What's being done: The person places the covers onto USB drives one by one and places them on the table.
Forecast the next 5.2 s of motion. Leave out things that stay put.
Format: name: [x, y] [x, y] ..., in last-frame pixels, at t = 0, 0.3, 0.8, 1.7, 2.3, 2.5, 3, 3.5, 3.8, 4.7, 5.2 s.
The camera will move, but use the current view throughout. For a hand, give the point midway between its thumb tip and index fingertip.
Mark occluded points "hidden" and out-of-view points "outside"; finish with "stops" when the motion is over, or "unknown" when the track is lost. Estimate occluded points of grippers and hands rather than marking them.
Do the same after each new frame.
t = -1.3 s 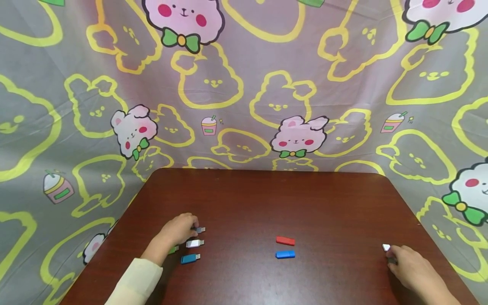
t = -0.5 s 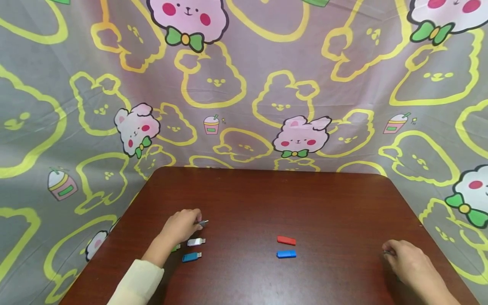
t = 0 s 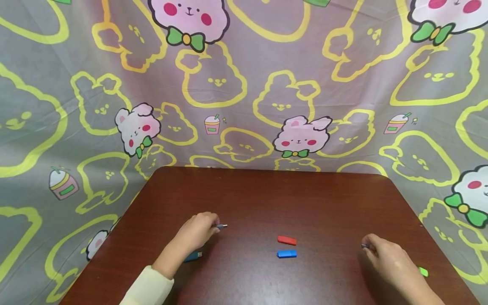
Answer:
gray USB drive: [218, 226] [222, 229] [236, 233] [254, 243] [268, 246] [269, 246] [275, 248] [277, 247] [278, 248] [280, 248] [282, 248]
gray USB cap: [364, 246] [361, 246] [345, 244] [319, 247] [304, 248] [302, 248] [297, 249] [292, 248] stops
left hand: [218, 230] [221, 233] [234, 236] [251, 245] [264, 248] [266, 248] [271, 250] [274, 250] [275, 250] [277, 251] [279, 251]
right hand: [365, 248] [360, 248] [345, 247] [319, 251] [303, 252] [301, 252] [295, 253] [291, 253] stops

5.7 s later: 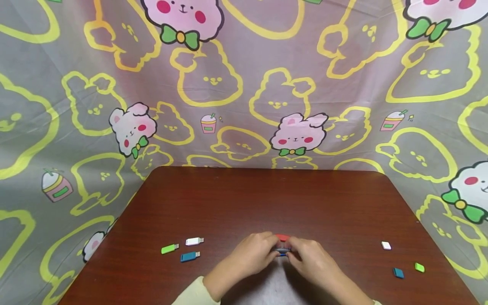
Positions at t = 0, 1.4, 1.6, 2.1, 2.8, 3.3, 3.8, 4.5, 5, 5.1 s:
gray USB drive: [280, 247] [284, 267] stops
gray USB cap: [287, 247] [294, 267] stops
left hand: [278, 252] [274, 264] [270, 263] [248, 250] [217, 238] [204, 237] [194, 238] [192, 241] stops
right hand: [286, 254] [295, 271] [295, 272] [303, 263] [335, 252] [353, 251] [370, 251] [381, 249] stops

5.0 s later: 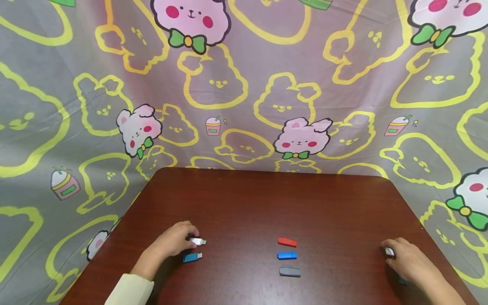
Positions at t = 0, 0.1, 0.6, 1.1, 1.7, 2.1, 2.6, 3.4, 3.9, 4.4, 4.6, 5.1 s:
white USB drive: [197, 241] [198, 241] [199, 241] [198, 236] [213, 236] [227, 239] [236, 242] [256, 246] [264, 247] [273, 250] [274, 250] [277, 250]
white USB cap: [389, 252] [389, 251] [388, 251] [385, 248] [371, 246] [358, 245] [348, 245] [322, 250] [309, 251] [298, 252] [295, 252] [292, 252]
left hand: [196, 244] [195, 244] [196, 244] [195, 240] [211, 239] [224, 242] [234, 246] [252, 249] [260, 250] [268, 253] [269, 253] [273, 252]
right hand: [386, 255] [386, 255] [387, 254] [382, 251] [368, 246] [358, 248] [344, 246] [320, 253] [307, 254] [296, 256] [293, 255] [290, 255]

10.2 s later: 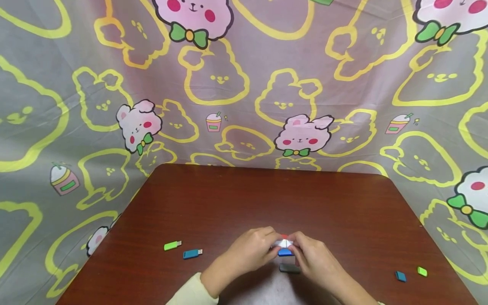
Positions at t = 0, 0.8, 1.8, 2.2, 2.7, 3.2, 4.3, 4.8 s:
white USB drive: [281, 242] [264, 238] [255, 238] stops
white USB cap: [289, 243] [273, 238] [262, 240] stops
left hand: [282, 244] [264, 240] [253, 240] [253, 239] [251, 239] [226, 236] [187, 253] [188, 257]
right hand: [288, 246] [297, 238] [332, 247] [342, 252] [352, 257] [380, 270] [395, 281] unknown

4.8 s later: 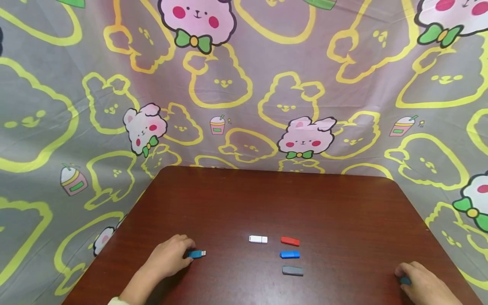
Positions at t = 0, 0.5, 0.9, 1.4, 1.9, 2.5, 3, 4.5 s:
teal USB drive: [196, 254] [198, 254] [204, 247] [223, 244] [234, 242] [257, 242] [267, 247] [285, 250]
teal USB cap: [399, 275] [391, 270] [384, 265] [367, 260] [360, 257] [335, 252] [321, 250] [299, 251]
left hand: [192, 258] [194, 259] [200, 252] [221, 248] [232, 245] [253, 244] [262, 248] [280, 252]

